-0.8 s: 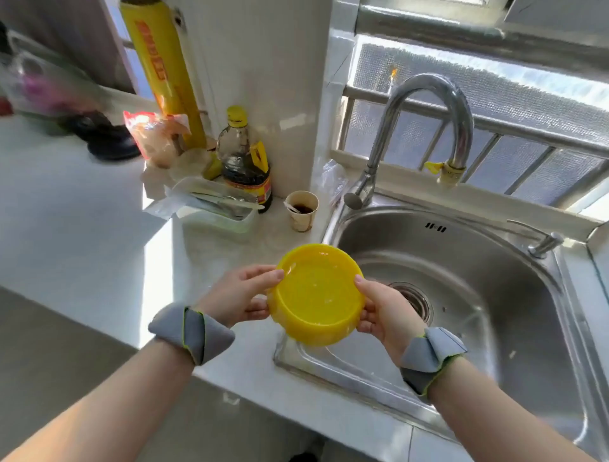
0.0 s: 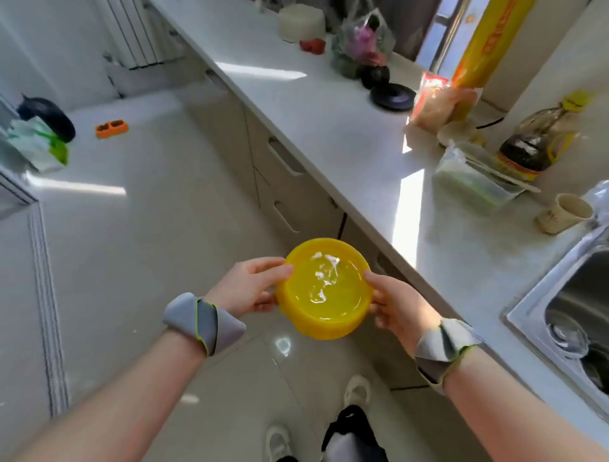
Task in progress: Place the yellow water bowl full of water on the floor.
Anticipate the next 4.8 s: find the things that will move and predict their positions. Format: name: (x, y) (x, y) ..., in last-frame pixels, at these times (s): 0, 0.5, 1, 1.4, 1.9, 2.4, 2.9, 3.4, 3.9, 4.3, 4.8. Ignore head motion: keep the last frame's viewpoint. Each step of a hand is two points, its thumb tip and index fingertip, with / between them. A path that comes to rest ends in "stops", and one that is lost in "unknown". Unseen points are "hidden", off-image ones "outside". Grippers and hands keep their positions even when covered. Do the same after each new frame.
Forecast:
yellow water bowl: (324, 288) (195, 251) (140, 161) (109, 115) (55, 59) (50, 23) outside outside (77, 6) (110, 53) (136, 97)
left hand: (292, 267)/(295, 264) (155, 245)/(162, 240) (106, 158)/(110, 153) (77, 112)/(84, 116) (28, 51)/(32, 57) (29, 18)/(31, 21) outside outside (63, 4)/(66, 4) (98, 52)/(98, 53) (126, 96)/(125, 95)
right hand: (359, 273)/(362, 287) (220, 228)/(222, 236) (159, 144)/(164, 153) (124, 101)/(129, 110) (73, 50)/(76, 58) (64, 17)/(65, 20) outside outside (85, 2)/(87, 7) (116, 47)/(122, 52) (143, 94)/(145, 96)

